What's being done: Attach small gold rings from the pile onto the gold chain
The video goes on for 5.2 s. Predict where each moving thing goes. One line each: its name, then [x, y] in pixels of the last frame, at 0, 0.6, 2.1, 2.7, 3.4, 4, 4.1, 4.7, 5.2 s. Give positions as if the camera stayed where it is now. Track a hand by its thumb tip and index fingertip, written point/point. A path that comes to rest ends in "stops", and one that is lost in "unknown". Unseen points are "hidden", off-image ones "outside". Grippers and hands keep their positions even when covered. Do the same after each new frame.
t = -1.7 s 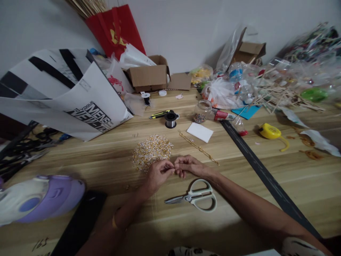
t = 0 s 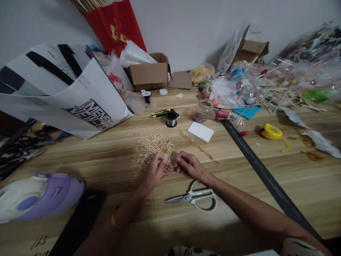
left hand: [168, 159]/[166, 162] [171, 162]/[167, 162] [174, 166]/[172, 167] [170, 161]/[167, 164] [167, 157]/[163, 160] [168, 158]/[164, 161] [169, 158]/[165, 161] [170, 160]/[167, 162] [173, 163]/[169, 165]

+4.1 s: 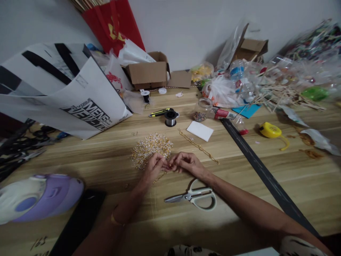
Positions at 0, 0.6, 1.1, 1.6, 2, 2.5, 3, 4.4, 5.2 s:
left hand: [168, 158]/[164, 161] [169, 159]/[167, 162] [172, 162]/[169, 164] [175, 166]/[172, 167] [177, 171]/[174, 170] [175, 166]/[172, 167] [175, 166]/[172, 168] [173, 164]/[169, 166] [172, 167]/[168, 166]
right hand: [176, 161]/[178, 166] [176, 161]/[177, 166] [176, 161]/[176, 165] [175, 162]/[176, 165] [173, 166]/[175, 168] [173, 165]/[172, 165] [173, 165]/[173, 167] [175, 165]/[173, 167] [174, 168]/[171, 169]

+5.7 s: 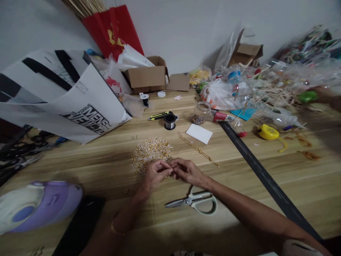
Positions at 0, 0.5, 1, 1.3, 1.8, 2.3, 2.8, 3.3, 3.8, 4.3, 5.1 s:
gold chain: [170, 176] [171, 175] [172, 174] [172, 174] [172, 174] [171, 172] [169, 172] [170, 169] [169, 169] [167, 173] [167, 173]
left hand: [174, 171]/[170, 170] [173, 170]/[169, 169] [172, 169]/[171, 170] [172, 169]/[172, 170] [171, 168]/[171, 167] [171, 166]/[168, 169] [170, 163]/[166, 166] [169, 162]/[165, 165] [168, 162]/[163, 164] [168, 161]/[170, 165] [173, 166]/[171, 169]
right hand: [173, 169]/[169, 167] [173, 167]/[172, 168] [172, 169]/[171, 170] [172, 169]/[172, 171] [173, 168]/[173, 169] [174, 165]/[174, 168] [175, 164]/[176, 167] [176, 166]/[176, 168] [176, 167]/[177, 168] [177, 163]/[178, 166] [174, 169]/[172, 162]

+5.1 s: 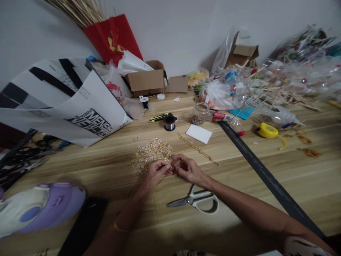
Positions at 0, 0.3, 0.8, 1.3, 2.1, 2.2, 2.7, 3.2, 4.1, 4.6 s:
right hand: [174, 168]/[172, 162] [174, 169]/[172, 169] [174, 168]/[175, 169] [173, 168]/[173, 168] [174, 166]/[175, 170] [174, 167]/[176, 170] [176, 172]/[176, 174] [177, 170]/[177, 173] stops

